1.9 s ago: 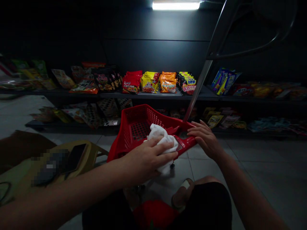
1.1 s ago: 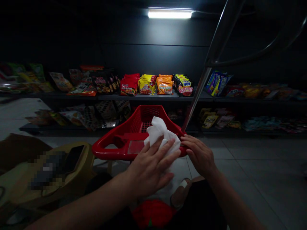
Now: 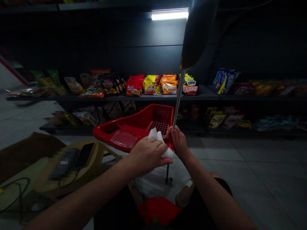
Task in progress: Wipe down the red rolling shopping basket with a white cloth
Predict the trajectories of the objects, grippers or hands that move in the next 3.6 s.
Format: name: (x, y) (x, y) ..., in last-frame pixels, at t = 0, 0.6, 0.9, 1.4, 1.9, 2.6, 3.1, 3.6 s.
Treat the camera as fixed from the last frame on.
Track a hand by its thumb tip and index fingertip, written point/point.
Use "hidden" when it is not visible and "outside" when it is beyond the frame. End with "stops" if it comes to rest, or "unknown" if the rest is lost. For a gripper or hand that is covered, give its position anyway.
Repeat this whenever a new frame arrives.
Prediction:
red rolling shopping basket: (146, 126) (143, 126) (145, 128) (156, 132) (171, 133) (175, 131) stops
white cloth: (160, 142) (153, 142) (137, 145) (121, 136) (114, 125) (134, 135) (125, 90) (132, 78)
left hand: (169, 162)/(161, 151) (163, 165)/(163, 149) (143, 168)/(148, 154) (135, 149)/(132, 139) (114, 137)/(114, 128) (134, 139)/(134, 137) (120, 96)/(117, 88) (113, 68)/(118, 68)
right hand: (173, 129)/(169, 136) (171, 132)/(168, 138) (159, 139)/(155, 140) (157, 142)/(159, 138) (163, 141)/(165, 142) (167, 140)/(170, 141) (162, 140)/(164, 142) (166, 138)/(166, 140)

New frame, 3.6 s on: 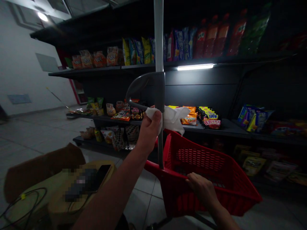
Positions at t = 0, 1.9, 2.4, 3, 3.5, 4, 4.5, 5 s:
red rolling shopping basket: (199, 172) (202, 170) (202, 169) (201, 168) (203, 175) (201, 175) (197, 171) (191, 170)
white cloth: (169, 119) (156, 105) (157, 110) (138, 125) (170, 136) (166, 138) (146, 159) (157, 166)
left hand: (159, 112)/(159, 109) (172, 117)/(185, 100) (166, 128)/(178, 118) (158, 137)/(159, 122) (171, 130)/(169, 128) (166, 145)/(165, 137) (149, 176)/(156, 163) (157, 182)/(165, 172)
right hand: (189, 179)/(189, 181) (197, 185)/(194, 186) unknown

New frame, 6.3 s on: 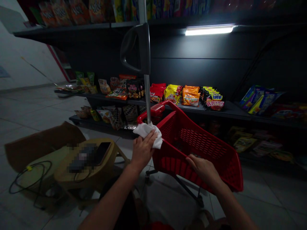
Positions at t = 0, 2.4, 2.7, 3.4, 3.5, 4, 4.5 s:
white cloth: (149, 134) (159, 147) (157, 146) (177, 157) (163, 148) (174, 159) (160, 146)
left hand: (159, 149)/(161, 136) (166, 155)/(166, 143) (167, 150)/(163, 140) (185, 172)/(184, 156) (175, 156)/(169, 143) (174, 160)/(175, 152) (173, 153)/(163, 142)
right hand: (188, 159)/(190, 163) (209, 178)/(195, 163) (207, 175)/(196, 162) (206, 175)/(197, 163) (206, 175)/(196, 162) (205, 174)/(196, 162) (202, 173)/(192, 161)

